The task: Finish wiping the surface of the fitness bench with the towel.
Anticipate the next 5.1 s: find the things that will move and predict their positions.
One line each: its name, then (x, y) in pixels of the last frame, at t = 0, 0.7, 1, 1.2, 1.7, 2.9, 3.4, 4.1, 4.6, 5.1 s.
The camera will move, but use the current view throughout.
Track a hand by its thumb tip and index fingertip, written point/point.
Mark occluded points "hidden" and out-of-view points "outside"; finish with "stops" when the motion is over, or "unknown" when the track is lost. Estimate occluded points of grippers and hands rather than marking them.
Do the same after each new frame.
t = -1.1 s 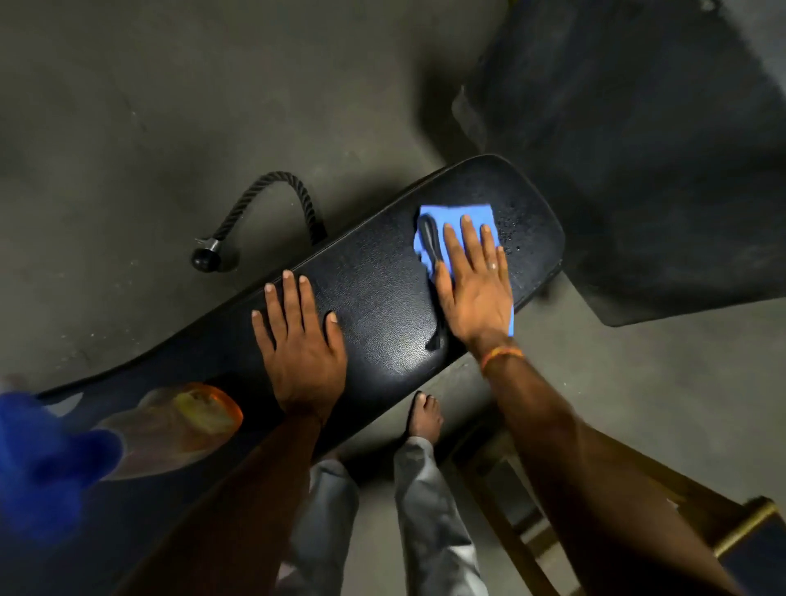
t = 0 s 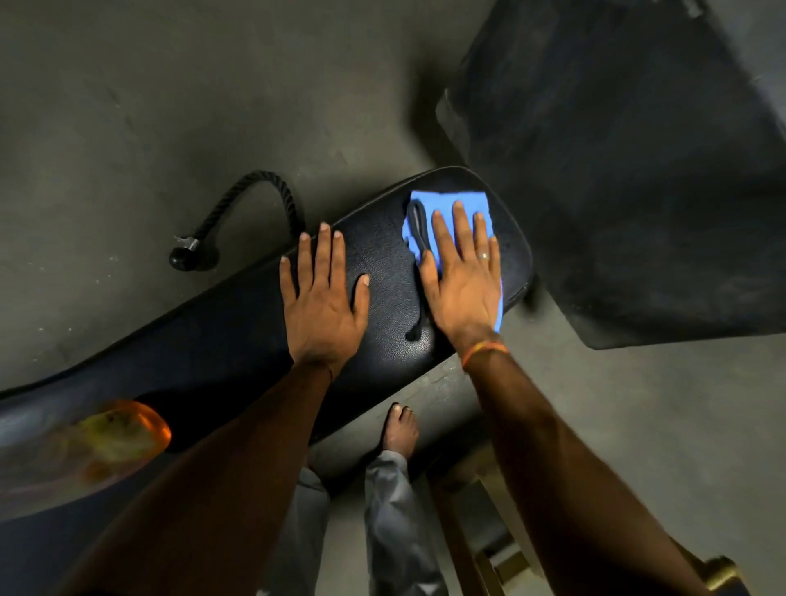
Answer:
blue towel: (452, 241) (463, 188) (500, 243) (496, 195) (450, 221) (420, 243) (375, 304) (248, 331) (244, 405) (257, 441)
left hand: (359, 277)/(329, 236) (359, 277)/(329, 236) (359, 276)/(329, 235) (359, 275)/(330, 235) (359, 275)/(329, 235) (305, 406)/(271, 365) (272, 462)/(240, 419) (106, 543)/(60, 505) (40, 532)/outside (25, 515)/outside
right hand: (430, 255)/(442, 216) (449, 193)/(461, 163) (472, 268)/(497, 241) (489, 194)/(506, 180) (424, 230)/(428, 193) (399, 254)/(407, 215) (385, 337)/(370, 297) (224, 346)/(218, 303) (234, 434)/(212, 391) (236, 420)/(228, 389)

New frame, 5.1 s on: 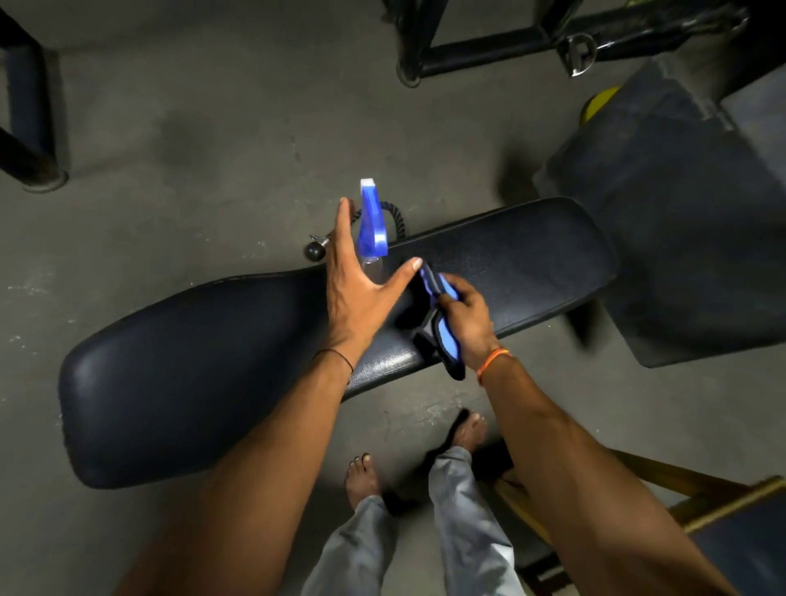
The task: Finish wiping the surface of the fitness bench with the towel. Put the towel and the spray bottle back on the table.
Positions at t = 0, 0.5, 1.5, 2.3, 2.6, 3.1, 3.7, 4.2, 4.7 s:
blue towel: (443, 322) (462, 325) outside outside outside outside outside outside outside
spray bottle with blue nozzle: (373, 243) (381, 252) outside outside outside outside stops
left hand: (416, 261)/(345, 208) (403, 257)/(388, 225) outside outside outside outside outside outside outside
right hand: (436, 302)/(432, 284) (473, 303)/(462, 291) outside outside outside outside outside outside outside

